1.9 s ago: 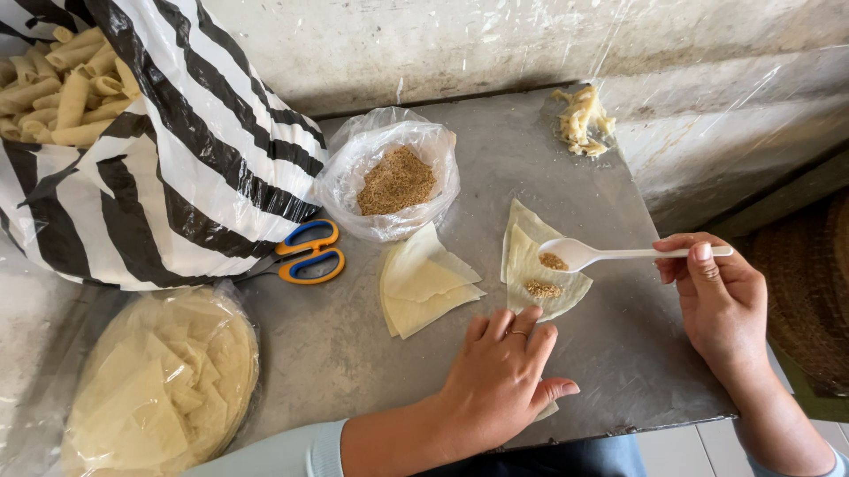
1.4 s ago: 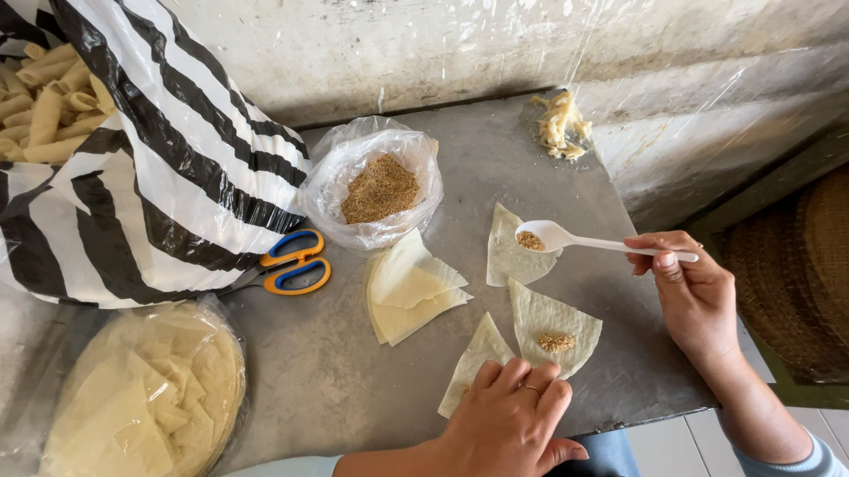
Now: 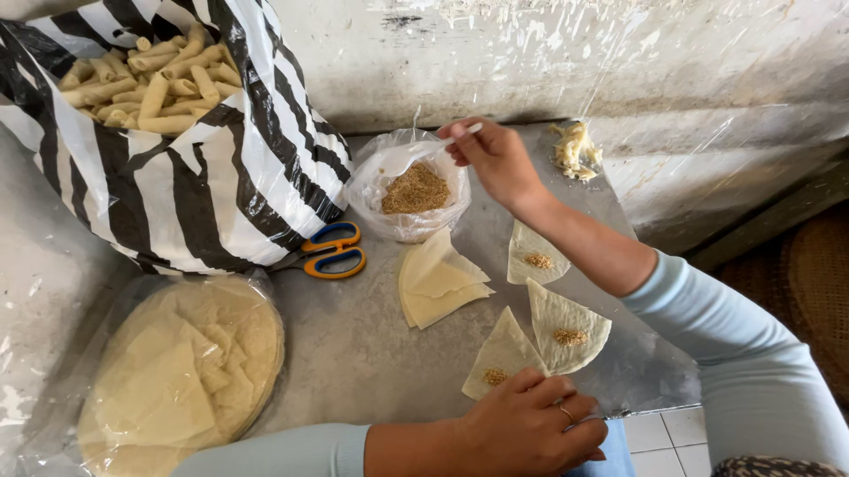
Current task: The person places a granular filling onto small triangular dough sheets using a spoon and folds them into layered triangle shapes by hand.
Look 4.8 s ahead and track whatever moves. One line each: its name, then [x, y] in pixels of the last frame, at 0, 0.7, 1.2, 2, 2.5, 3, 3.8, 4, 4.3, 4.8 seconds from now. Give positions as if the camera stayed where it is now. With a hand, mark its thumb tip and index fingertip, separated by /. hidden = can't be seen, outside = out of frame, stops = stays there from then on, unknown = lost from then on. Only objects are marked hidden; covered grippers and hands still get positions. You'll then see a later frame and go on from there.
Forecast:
white plastic spoon: [431, 147] [452, 191] stops
dough sheet with filling: [503, 360] [503, 360] [503, 360] [503, 360] [496, 370] [485, 379] [480, 369] stops
left hand: [598, 457]/[584, 431] [576, 438]/[580, 425] [560, 441]/[568, 433] [460, 375]/[434, 364] [472, 386]/[458, 386] [488, 427]/[471, 405] [475, 403]/[469, 397] [474, 400]/[461, 390] [473, 402]/[464, 397] [471, 391]/[459, 390]
right hand: [456, 129]/[443, 135] [511, 167]/[504, 145] [546, 244]/[546, 223] [574, 370]/[582, 363] [526, 397]/[544, 389] [512, 410]/[524, 388] [493, 406]/[499, 387] [489, 401]/[494, 378] [503, 402]/[501, 385] [496, 391]/[502, 377]

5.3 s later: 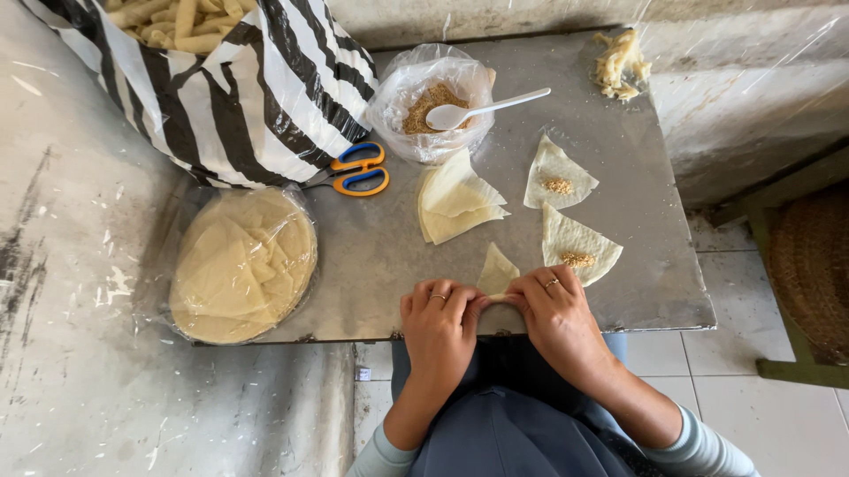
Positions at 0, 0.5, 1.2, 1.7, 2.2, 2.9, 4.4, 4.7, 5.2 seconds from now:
dough sheet with filling: [497, 281] [500, 289] [495, 258] [449, 186] hidden hidden hidden hidden hidden
dough sheet with filling: [576, 250] [576, 250] [576, 250] [576, 250] [576, 250] [584, 244] [559, 269] [550, 261] [554, 262]
left hand: [488, 298]/[477, 297] [480, 327]/[484, 299] [475, 253]/[475, 220] [448, 201]/[450, 195] [377, 54]/[358, 11] [561, 277]/[551, 268] [547, 301]/[544, 296] [542, 284]/[539, 281] [545, 292]/[536, 284]
right hand: [514, 300]/[514, 295] [533, 339]/[516, 298] [542, 254]/[511, 211] [640, 252]/[634, 225] [639, 253]/[642, 228] [616, 249]/[629, 245] [565, 316]/[575, 271] [564, 288]/[562, 246] [571, 293]/[572, 279]

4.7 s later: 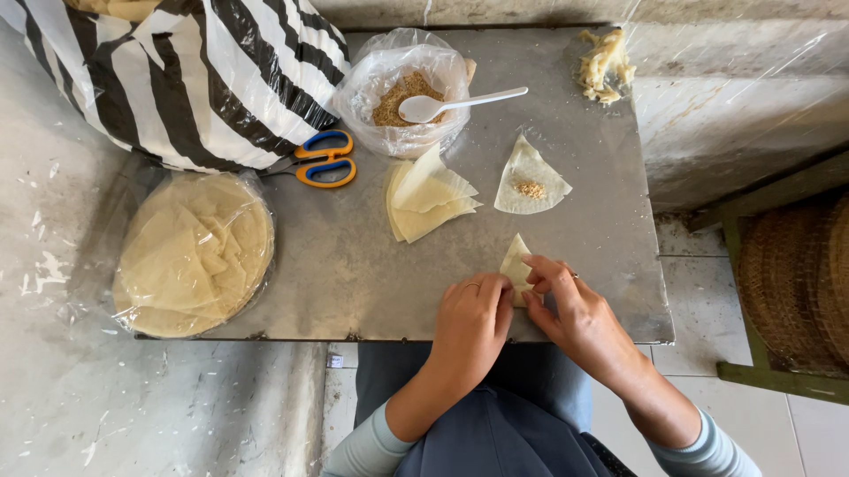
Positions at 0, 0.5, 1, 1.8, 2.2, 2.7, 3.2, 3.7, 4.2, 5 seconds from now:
dough sheet with filling: [517, 273] [520, 273] [521, 275] [521, 282] [516, 258] [533, 253] outside hidden hidden hidden
left hand: [509, 295]/[506, 292] [510, 305]/[502, 295] [511, 294]/[499, 291] [506, 304]/[508, 290] [496, 301]/[492, 267] [516, 254]/[516, 228] outside [513, 209]/[492, 184] [517, 207]/[510, 199] [517, 210]/[515, 206]
right hand: [531, 300]/[531, 257] [538, 306]/[539, 292] [535, 295]/[538, 285] [555, 310]/[538, 287] [550, 286]/[529, 242] [585, 210]/[579, 167] [558, 215]/[567, 175] [567, 199]/[578, 180] [572, 180]/[583, 175] [536, 211]/[544, 186]

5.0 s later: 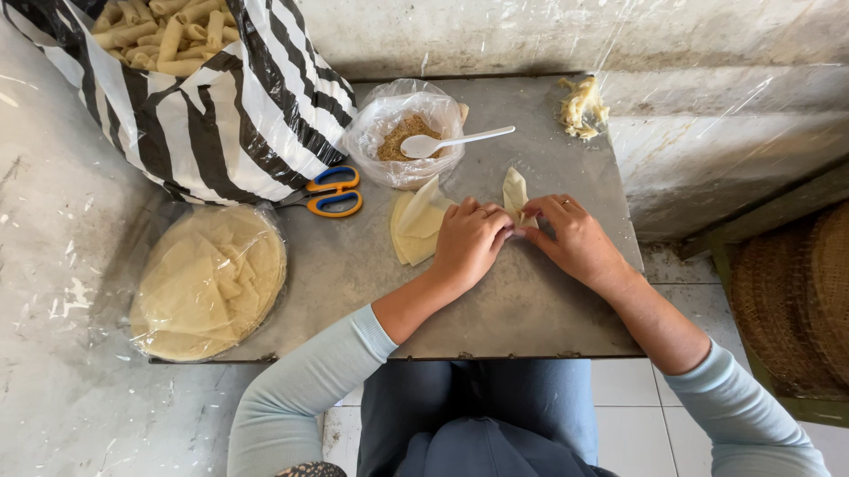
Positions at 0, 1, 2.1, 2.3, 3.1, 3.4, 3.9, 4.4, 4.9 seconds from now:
dough sheet with filling: [516, 201] [515, 198] [517, 242] [513, 268] [508, 245] [509, 241] [524, 200] [521, 200] [510, 223]
left hand: [507, 231]/[505, 228] [514, 224]/[501, 214] [507, 257]/[498, 249] [504, 283]/[494, 274] [440, 202]/[439, 182] [430, 213]/[426, 198] [422, 193]/[417, 190] [410, 176]/[408, 142] [419, 192]/[426, 159]
right hand: [524, 232]/[530, 209] [529, 218]/[533, 209] [531, 248]/[530, 250] [527, 274]/[528, 262] [542, 237]/[514, 191] [513, 250]/[500, 215] [532, 213]/[531, 184] [529, 212]/[526, 181] [527, 234]/[517, 208]

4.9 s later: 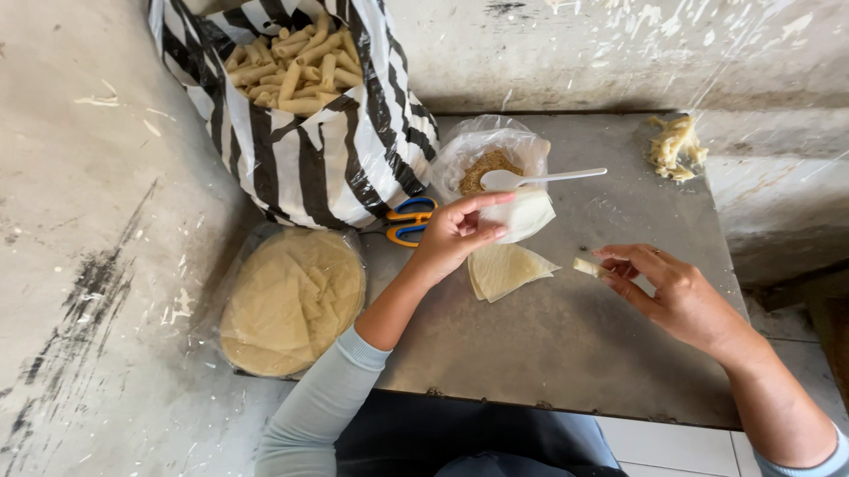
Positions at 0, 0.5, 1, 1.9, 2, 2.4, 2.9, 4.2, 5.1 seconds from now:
dough sheet with filling: [590, 268] [378, 82] hidden hidden hidden hidden hidden hidden hidden
torn dough piece: [523, 215] [513, 218] [520, 238] [547, 261] [546, 262] [579, 275] [538, 293] [573, 346] [573, 346]
torn dough piece: hidden hidden hidden [514, 248] [513, 249] [498, 256] [467, 315] [467, 315] hidden
triangular dough sheet: hidden hidden hidden hidden hidden hidden hidden [609, 243] [639, 274]
left hand: [498, 231]/[508, 199] [497, 224]/[508, 197] [507, 237]/[511, 205] [525, 272]/[524, 246] [524, 270]/[524, 248] [499, 243]/[498, 242] [496, 279]/[482, 260] [547, 240]/[534, 214] [526, 230]/[521, 228]
right hand: [611, 283]/[601, 255] [442, 110]/[446, 94] [505, 197]/[511, 133] [535, 256]/[532, 244] [536, 257]/[531, 246] [569, 274]/[556, 265] [528, 286]/[533, 270] [581, 231]/[584, 193] [555, 261]/[549, 224]

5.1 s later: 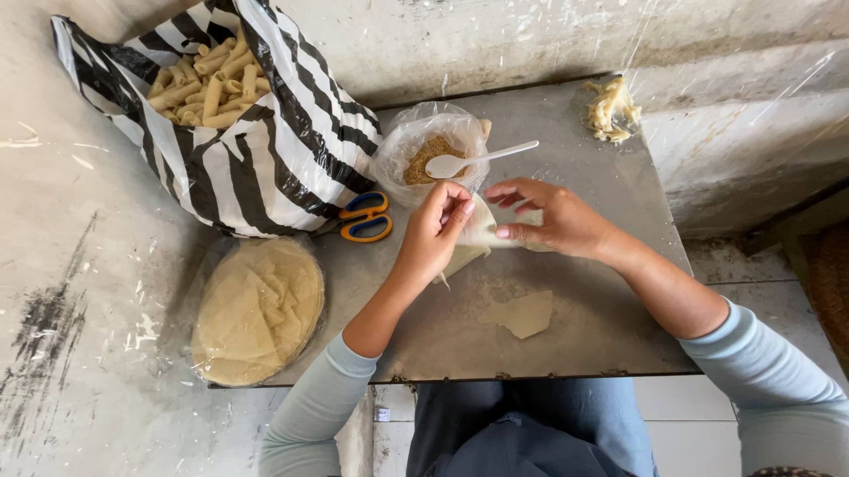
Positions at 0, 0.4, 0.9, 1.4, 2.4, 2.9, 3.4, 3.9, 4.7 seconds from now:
triangular dough sheet: [527, 231] [513, 201] stops
triangular dough sheet: [478, 225] [530, 240] [527, 239] [527, 225] stops
triangular dough sheet: hidden [438, 233] [473, 240] [476, 239] [548, 248] [551, 251] [570, 247] stops
triangular dough sheet: hidden hidden hidden hidden [445, 230] [477, 240] [505, 257] [554, 278] [574, 281]
left hand: [472, 205]/[467, 204] [506, 255]/[491, 227] [480, 258]/[469, 242] [477, 232]/[470, 226] [490, 286]/[481, 267] [472, 257]/[459, 243] [490, 247]/[487, 234] [528, 279]/[518, 255] [547, 269]/[554, 245]
right hand: [502, 232]/[494, 197] [538, 215]/[536, 214] [541, 233]/[544, 205] [557, 229]/[562, 198] [550, 230]/[554, 212] [552, 235]/[558, 201] [509, 230]/[507, 219] [547, 243]/[557, 252] [568, 238]/[587, 211]

